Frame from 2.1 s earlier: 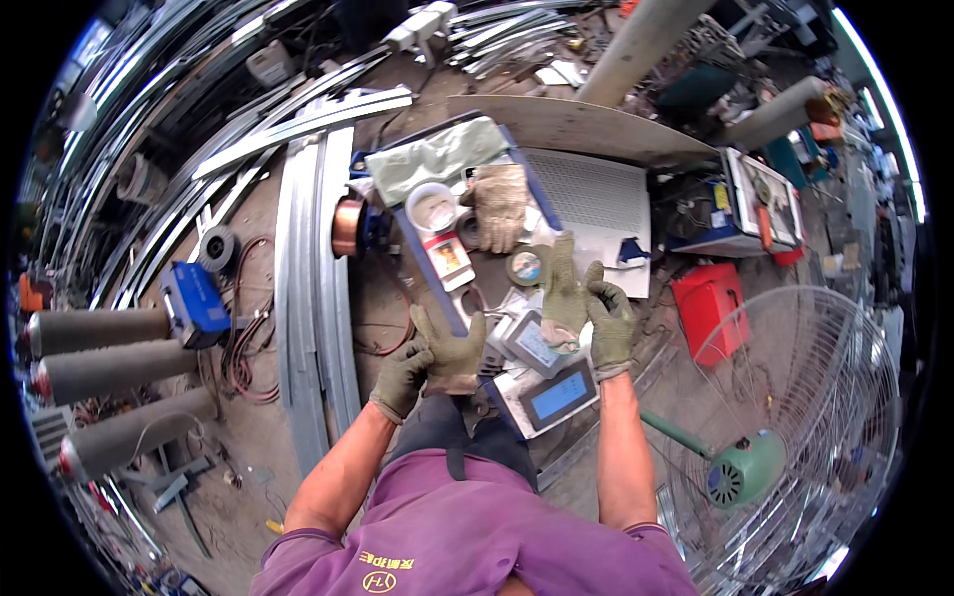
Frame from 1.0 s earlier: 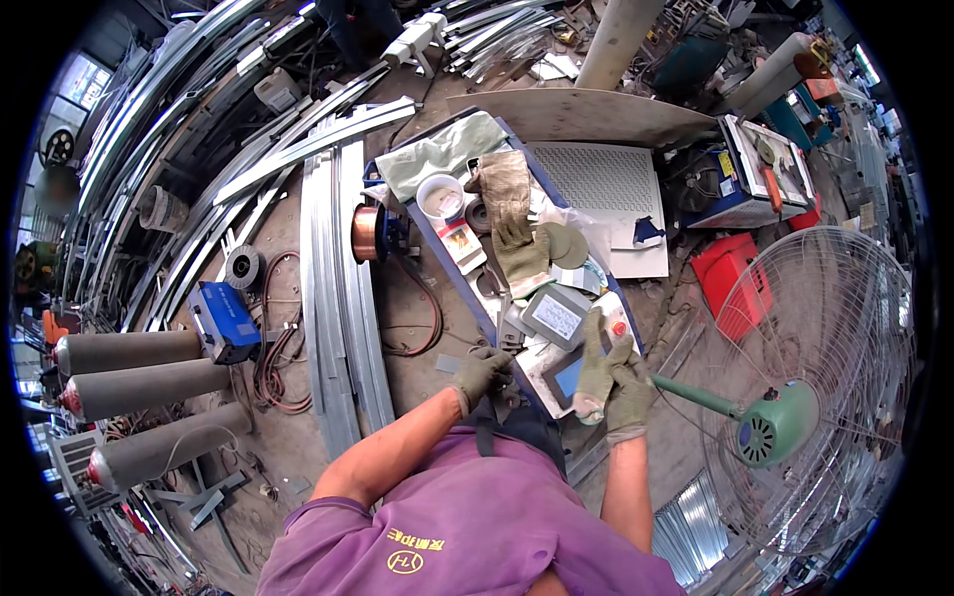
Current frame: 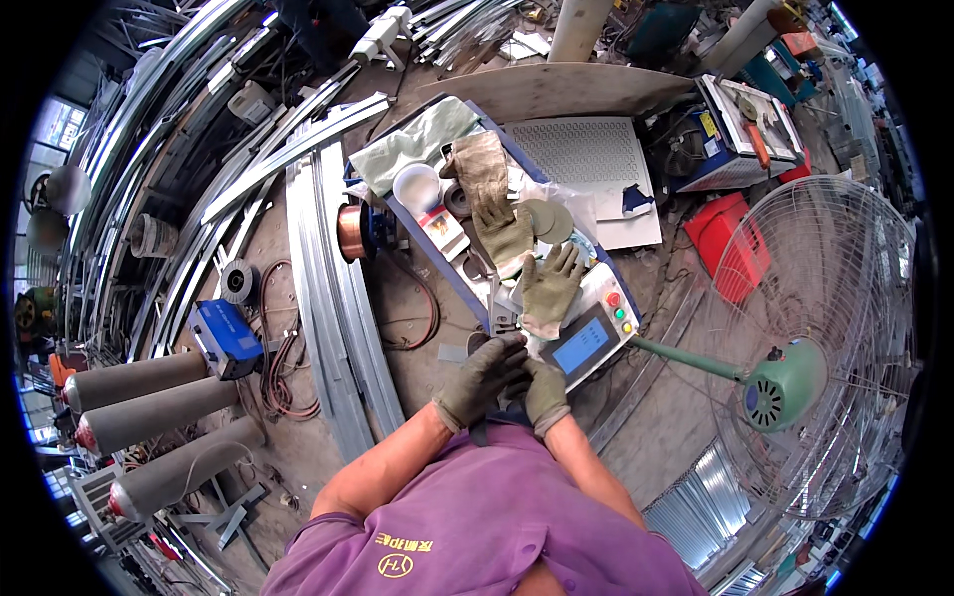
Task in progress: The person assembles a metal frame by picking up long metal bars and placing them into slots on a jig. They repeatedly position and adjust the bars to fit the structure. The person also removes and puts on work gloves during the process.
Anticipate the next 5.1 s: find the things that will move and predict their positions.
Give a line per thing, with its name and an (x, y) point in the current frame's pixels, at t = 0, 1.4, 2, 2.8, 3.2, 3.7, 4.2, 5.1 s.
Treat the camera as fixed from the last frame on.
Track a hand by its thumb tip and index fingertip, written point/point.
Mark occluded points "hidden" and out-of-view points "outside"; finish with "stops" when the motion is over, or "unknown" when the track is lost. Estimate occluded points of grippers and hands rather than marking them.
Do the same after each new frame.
olive green work glove: (481, 381) (494, 398) (459, 415) (443, 395) (454, 409) (476, 408) (464, 417) (578, 367)
olive green work glove: (544, 392) (539, 378) (511, 387) (531, 391) (535, 394) (526, 377) (525, 381) (617, 377)
left hand: (495, 348)/(523, 346) (530, 383)/(535, 354) (500, 391)/(506, 367) (439, 355)/(456, 331) (491, 389)/(500, 360) (510, 376)/(519, 364) (482, 384)/(503, 379) (464, 395)/(446, 322)
right hand: (525, 356)/(514, 365) (515, 351)/(517, 355) (486, 354)/(485, 366) (499, 355)/(485, 375) (504, 364)/(500, 376) (491, 348)/(501, 359) (499, 350)/(503, 366) (601, 337)/(593, 356)

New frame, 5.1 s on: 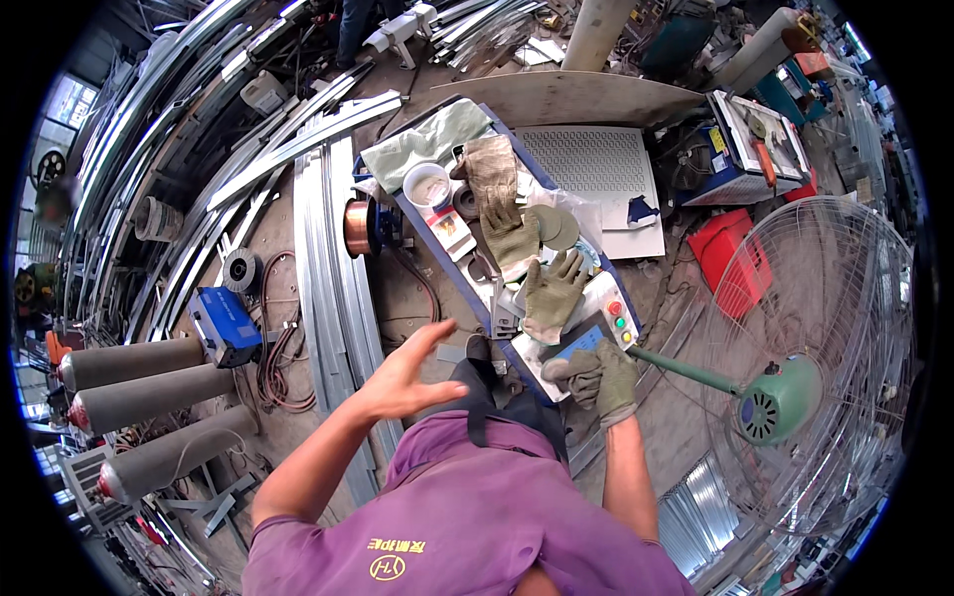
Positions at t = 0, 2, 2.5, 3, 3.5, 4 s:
olive green work glove: (578, 372) (518, 328) (524, 307) (389, 287) (439, 287) (476, 293)
olive green work glove: (616, 384) (522, 393) (543, 381) (413, 305) (533, 341) (455, 308)
left hand: (465, 394)/(450, 321) (506, 310)/(500, 334) (528, 331)/(516, 343) (405, 294)/(408, 301) (422, 302)/(450, 302) (473, 338)/(480, 342)
right hand: (602, 345)/(594, 362) (498, 369)/(487, 352) (515, 356)/(517, 351) (529, 404)/(546, 353) (563, 347)/(567, 317) (479, 367)/(486, 318)

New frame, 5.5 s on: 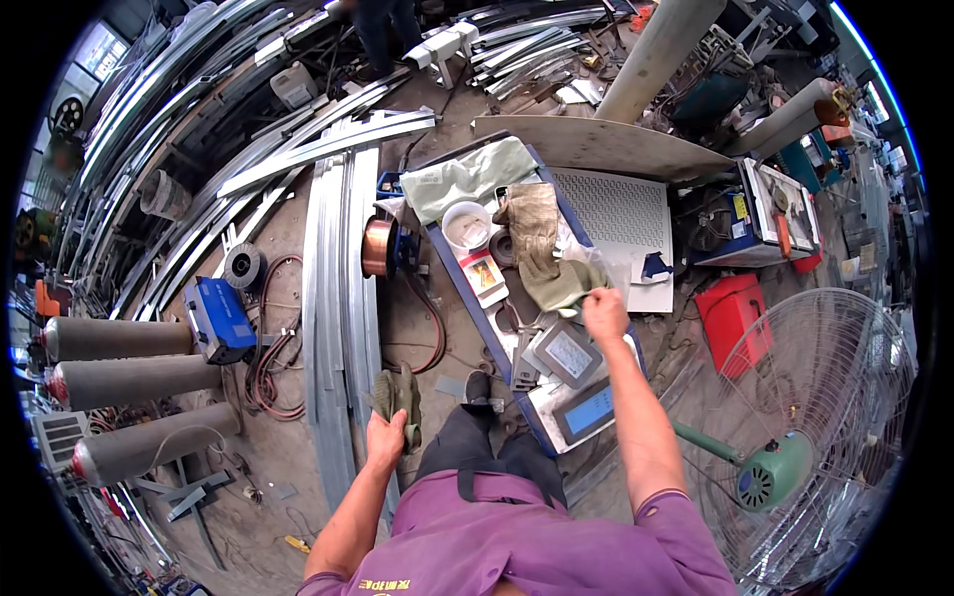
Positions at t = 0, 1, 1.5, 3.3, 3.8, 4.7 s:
olive green work glove: (581, 283) (563, 301) (563, 301) hidden hidden hidden
olive green work glove: (388, 396) (584, 446) (609, 539) outside outside outside
olive green work glove: (408, 405) (591, 405) hidden (639, 452) (601, 569) (631, 553)
left hand: (404, 411)/(400, 408) (590, 430)/(601, 427) (614, 527)/(618, 528) (652, 530)/(654, 521) outside outside
right hand: (591, 300)/(592, 298) (589, 514)/(595, 503) (607, 571)/(605, 559) outside outside outside

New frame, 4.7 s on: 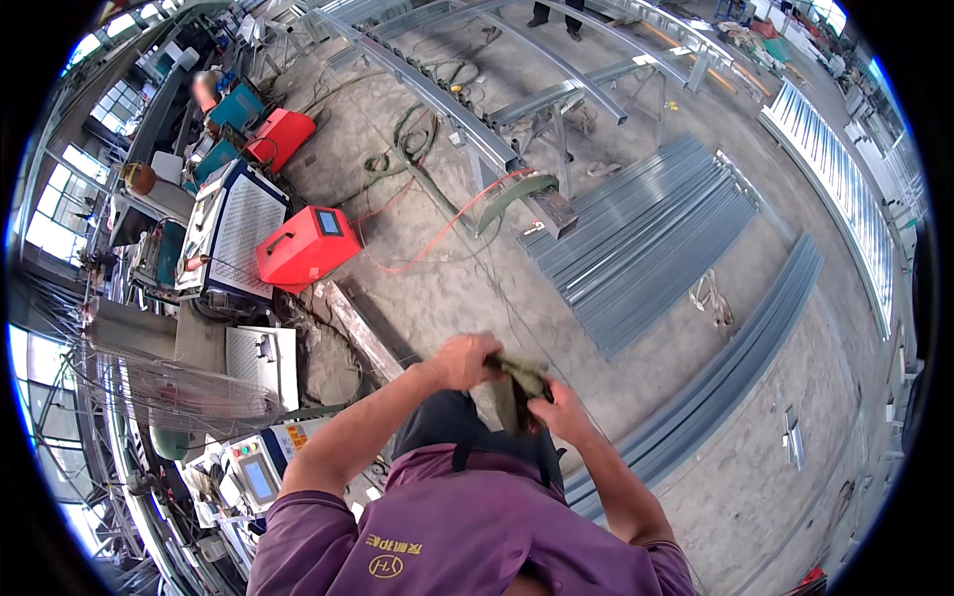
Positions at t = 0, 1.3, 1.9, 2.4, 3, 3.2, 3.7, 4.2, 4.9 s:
olive green work glove: (519, 399) (600, 427) (559, 457) (560, 459) (555, 386) (710, 474) (591, 347) (521, 287) (523, 283)
olive green work glove: (514, 368) (544, 346) (544, 346) (540, 344) (548, 371) (476, 273) (527, 294) (500, 281) (504, 301)
left hand: (500, 373)/(494, 353) (495, 334)/(484, 350) (530, 356)/(517, 343) (529, 348)/(523, 343) (542, 371)/(539, 372) (483, 304)/(477, 303) (503, 289)/(506, 284) (498, 323)/(497, 309) (501, 271)/(501, 274)
right hand: (531, 400)/(529, 389) (597, 437)/(597, 439) (551, 465)/(560, 471) (566, 474)/(564, 476) (569, 391)/(573, 387) (681, 471)/(692, 469) (597, 381)/(591, 373) (522, 301)/(521, 309) (541, 291)/(538, 297)

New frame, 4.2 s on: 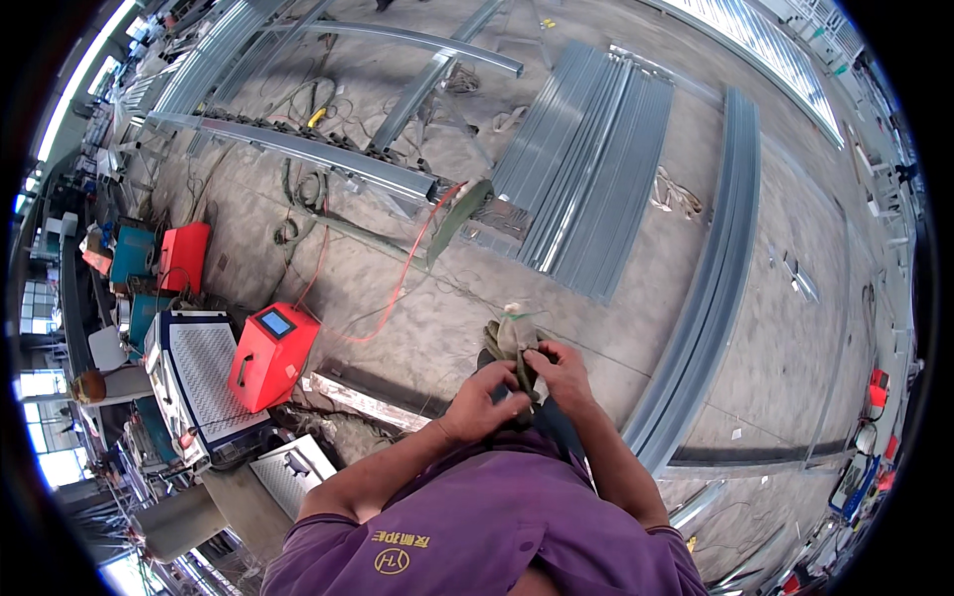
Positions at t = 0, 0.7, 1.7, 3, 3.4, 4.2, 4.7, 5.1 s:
olive green work glove: (520, 343) (520, 337) (575, 314) (528, 383) (546, 339) (534, 343) (514, 335) (509, 311)
olive green work glove: (496, 350) (511, 365) (440, 324) (479, 392) (481, 363) (494, 364) (488, 391) (499, 363)
left hand: (521, 399)/(512, 384) (492, 339)/(493, 339) (413, 338)/(420, 337) (489, 341)/(512, 357) (493, 334)/(496, 329) (505, 363)/(495, 350) (490, 343)/(496, 348) (494, 322)/(500, 327)
right hand: (529, 354)/(529, 358) (543, 336)/(542, 342) (620, 356)/(613, 362) (573, 401)/(559, 396) (594, 380)/(591, 370) (531, 350)/(526, 348) (521, 362)/(519, 352) (516, 362)/(519, 340)

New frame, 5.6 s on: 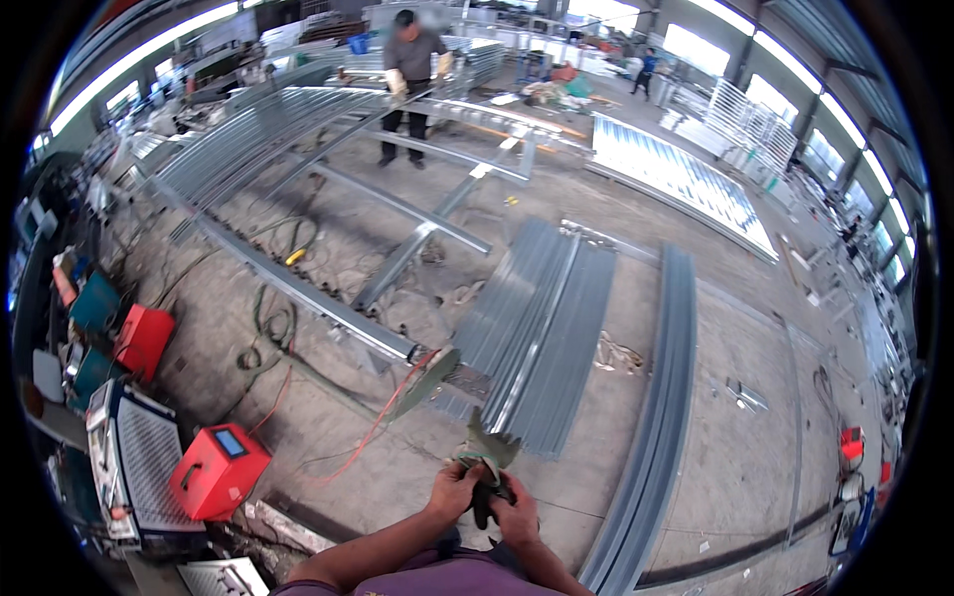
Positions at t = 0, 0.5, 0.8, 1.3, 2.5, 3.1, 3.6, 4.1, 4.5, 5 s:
olive green work glove: (489, 447) (490, 477) (490, 497) (501, 499) (480, 514) (480, 494) (482, 471) (517, 430) (529, 400) (518, 392)
olive green work glove: (486, 499) (448, 460) hidden hidden hidden hidden (460, 514) (509, 484) (517, 472) (482, 496)
left hand: (479, 466)/(485, 469) (470, 483)/(465, 478) (471, 489)/(467, 478) (473, 471)/(491, 472) (494, 474)/(482, 493) (475, 463)/(482, 488) (475, 431)/(504, 456) (508, 442)/(525, 441) (515, 433)/(517, 416) (495, 394)/(511, 383)
right hand: (494, 496)/(500, 473) (507, 487)/(517, 489) (498, 497)/(503, 502) (500, 488)/(505, 493) (475, 499)/(483, 500) (465, 501)/(470, 507) (465, 486)/(468, 490) (511, 459)/(511, 464) (512, 457)/(522, 460) (485, 465)/(492, 469)

